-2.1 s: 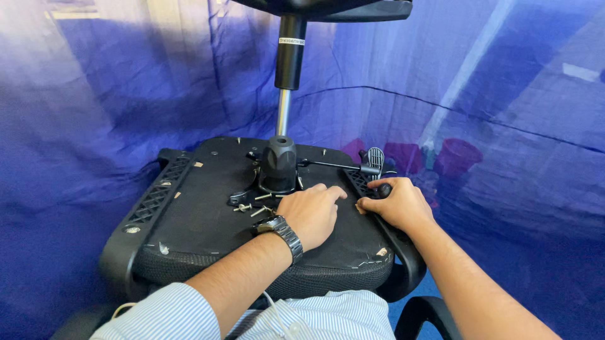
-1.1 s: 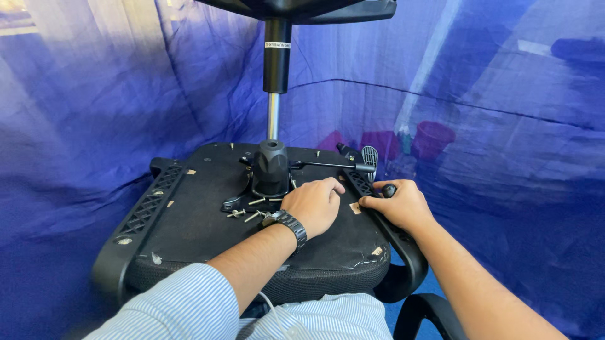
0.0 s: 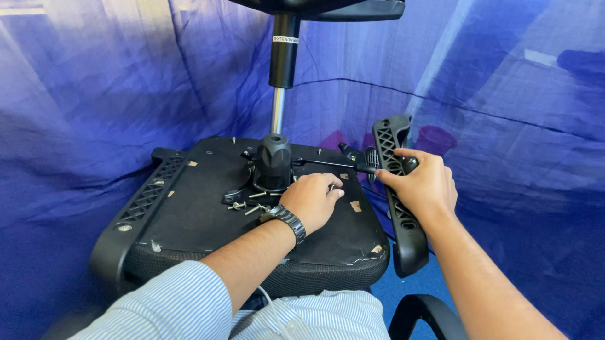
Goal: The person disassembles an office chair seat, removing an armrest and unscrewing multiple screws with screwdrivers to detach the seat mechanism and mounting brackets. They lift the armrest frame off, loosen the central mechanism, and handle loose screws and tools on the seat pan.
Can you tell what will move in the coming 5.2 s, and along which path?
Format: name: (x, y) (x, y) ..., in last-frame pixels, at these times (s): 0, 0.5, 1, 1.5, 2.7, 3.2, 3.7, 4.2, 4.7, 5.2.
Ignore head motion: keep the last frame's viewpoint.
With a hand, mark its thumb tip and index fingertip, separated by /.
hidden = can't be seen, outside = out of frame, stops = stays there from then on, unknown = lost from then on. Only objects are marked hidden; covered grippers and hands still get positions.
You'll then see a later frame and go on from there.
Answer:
black plastic loop armrest: (399, 194) (362, 160) (342, 155) (332, 165) (268, 165) (273, 172) (271, 176) (272, 177) (277, 179) (272, 178)
black-handled screwdriver: (410, 166) (368, 178) (364, 198) (374, 245) (365, 225) (368, 223) (359, 233) (264, 144) (237, 146) (234, 163)
left hand: (339, 191)/(337, 187) (319, 213)/(327, 212) (288, 210)/(292, 198) (288, 215)/(288, 206) (255, 179)/(257, 179) (143, 139)/(208, 135) (181, 129)/(206, 154) (184, 129)/(212, 153) (182, 131)/(215, 141) (170, 130)/(217, 123)
right hand: (378, 176)/(399, 152) (336, 184)/(341, 152) (332, 202)/(330, 176) (340, 240)/(341, 220) (321, 245)/(314, 231) (328, 247)/(318, 233) (326, 245)/(319, 220) (295, 159)/(249, 111) (238, 160)/(223, 118) (238, 191)/(220, 150)

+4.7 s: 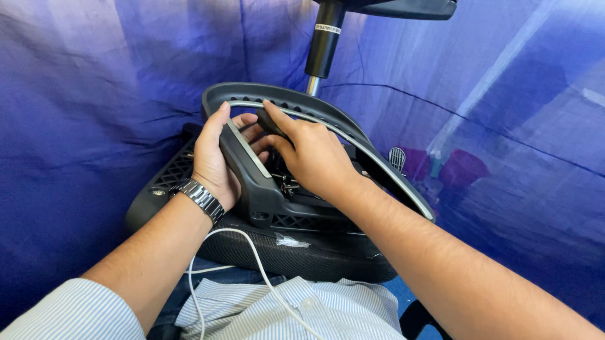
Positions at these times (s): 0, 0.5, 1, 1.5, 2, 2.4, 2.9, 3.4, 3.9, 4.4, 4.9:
black plastic loop armrest: (302, 165) (298, 162) (299, 162) (308, 163) (308, 164) (302, 162) (300, 131) (305, 101) (270, 124) (273, 90) (280, 90)
black-handled screwdriver: (271, 126) (266, 142) (271, 152) (268, 163) (260, 168) (245, 165) (242, 171) (261, 203) (245, 162) (244, 168) (244, 175)
left hand: (222, 104)/(250, 120) (215, 100)/(255, 103) (214, 99)/(256, 107) (190, 101)/(259, 116) (161, 114)/(249, 117) (152, 112)/(241, 114) (248, 120)/(246, 120) (251, 128)/(234, 116) (250, 122)/(232, 125) (240, 119)/(249, 128) (232, 117)/(251, 133)
right hand: (271, 139)/(264, 97) (265, 169)/(255, 128) (296, 211)/(281, 167) (294, 241)/(284, 203) (296, 236)/(283, 207) (302, 235)/(289, 203) (341, 188)/(320, 147) (358, 156)/(337, 109) (339, 223)/(318, 162) (335, 182)/(318, 113) (385, 35)/(345, 19)

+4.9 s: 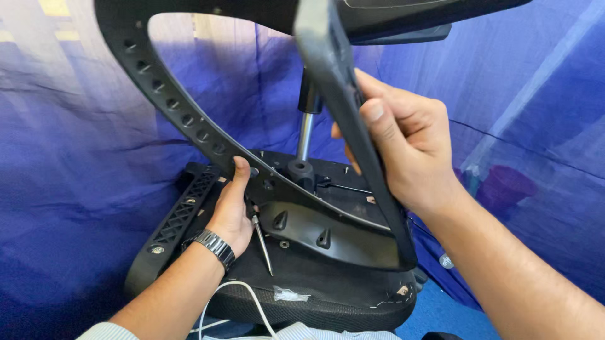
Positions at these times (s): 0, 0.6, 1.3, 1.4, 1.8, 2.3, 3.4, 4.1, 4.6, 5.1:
black plastic loop armrest: (279, 142) (288, 145) (302, 175) (305, 182) (301, 186) (312, 200) (302, 199) (307, 196) (303, 197) (299, 199)
black-handled screwdriver: (254, 217) (251, 229) hidden hidden hidden hidden hidden (209, 170) (233, 176) (299, 141)
small metal washer: (285, 244) (285, 244) (285, 244) (285, 244) (285, 244) (285, 244) (285, 244) hidden hidden (257, 211)
left hand: (238, 163)/(260, 172) (243, 159)/(254, 173) (168, 162)/(241, 170) (169, 165)/(239, 167) (167, 169)/(229, 162) (173, 166)/(215, 163) (171, 173)/(210, 175) (165, 175)/(211, 182) (170, 172)/(207, 174) (167, 173)/(211, 185)
right hand: (368, 104)/(331, 81) (428, 137)/(362, 126) (378, 176)/(380, 183) (374, 180)/(377, 184) (375, 189)/(378, 183) (388, 198)/(390, 197) (338, 159)/(339, 116) (224, 203)/(208, 161) (243, 191)/(230, 168) (298, 140)/(295, 125)

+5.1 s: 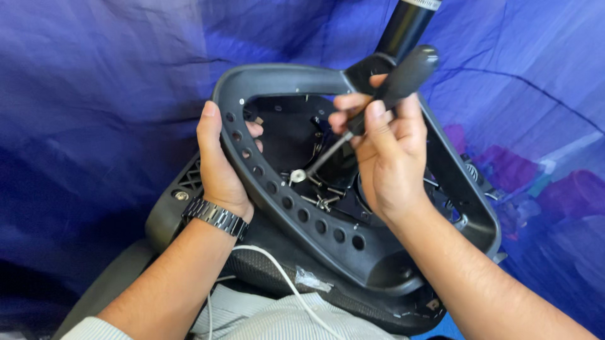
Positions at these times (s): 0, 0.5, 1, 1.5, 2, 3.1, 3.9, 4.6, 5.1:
black plastic loop armrest: (350, 175) (343, 175) (343, 174) (343, 173) (346, 174) (350, 175) (344, 174) (343, 176) (335, 172)
black-handled screwdriver: (376, 106) (384, 121) (374, 122) (382, 124) (374, 124) (374, 124) (384, 124) (385, 119) (384, 143)
small metal washer: (298, 176) (291, 170) (284, 162) (288, 167) (287, 165) (295, 159) (278, 159) hidden hidden
left hand: (204, 106)/(251, 133) (206, 104)/(253, 125) (195, 112)/(267, 138) (194, 113)/(267, 140) (178, 117)/(274, 135) (174, 117)/(266, 127) (184, 112)/(271, 127) (186, 111)/(251, 131) (206, 115)/(219, 96)
right hand: (377, 104)/(376, 81) (385, 112)/(395, 102) (368, 115)/(386, 93) (381, 113)/(397, 90) (368, 117)/(386, 93) (365, 120)/(386, 90) (374, 121)/(402, 89) (383, 112)/(397, 93) (373, 140)/(387, 115)

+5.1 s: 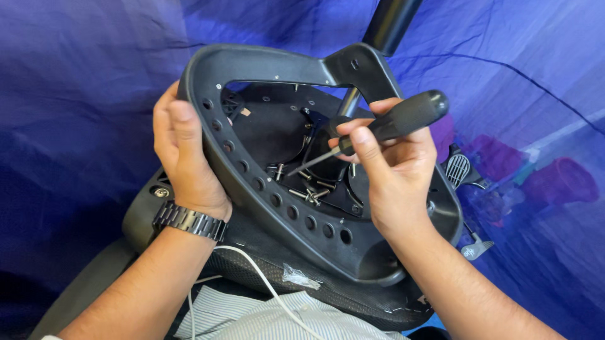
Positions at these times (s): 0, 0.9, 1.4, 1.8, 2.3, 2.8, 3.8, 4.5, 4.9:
black plastic loop armrest: (320, 165) (324, 171) (328, 179) (311, 171) (320, 171) (329, 177) (334, 180) stops
black-handled screwdriver: (369, 134) (371, 130) (358, 149) (358, 156) (352, 148) (355, 152) (360, 155) (370, 150) (369, 149)
left hand: (178, 106)/(194, 85) (190, 119)/(189, 83) (200, 138)/(224, 133) (205, 147)/(171, 99) (201, 160)/(205, 123) (210, 169)/(213, 134) (220, 166)/(225, 135) (213, 169)/(219, 143) (210, 168)/(216, 138)
right hand: (357, 131)/(372, 105) (356, 136)/(379, 87) (347, 156)/(365, 111) (350, 158)/(366, 115) (342, 156)/(353, 112) (341, 161)/(351, 119) (351, 159)/(352, 125) (370, 153)/(409, 84) (366, 155)/(399, 86)

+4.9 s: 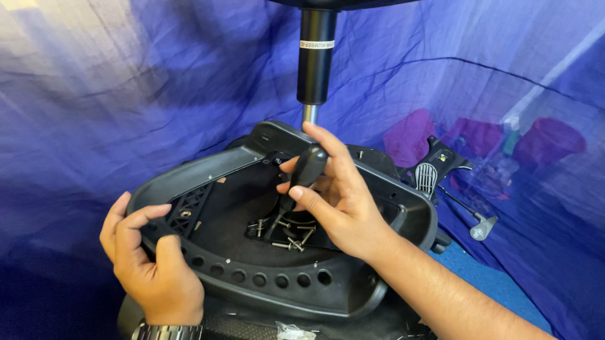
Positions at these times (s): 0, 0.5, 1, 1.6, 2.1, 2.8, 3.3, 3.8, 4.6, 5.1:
black-handled screwdriver: (297, 187) (300, 177) (278, 174) (278, 189) (296, 179) (286, 209) (288, 213) (289, 234) stops
left hand: (166, 238)/(163, 211) (164, 230)/(170, 212) (167, 230)/(159, 204) (163, 234)/(160, 204) (165, 233)/(165, 208) (171, 233)/(187, 209) (236, 238)/(253, 210) (248, 256)/(261, 204) (252, 244)/(255, 226) (253, 244)/(255, 232)
right hand: (295, 193)/(308, 126) (305, 174)/(335, 113) (288, 169)/(317, 118) (284, 179)/(312, 131) (296, 177)/(316, 138) (274, 222)/(282, 192) (287, 229)/(288, 209) (297, 257)/(286, 228) (303, 254)/(289, 229) (296, 252)/(288, 231)

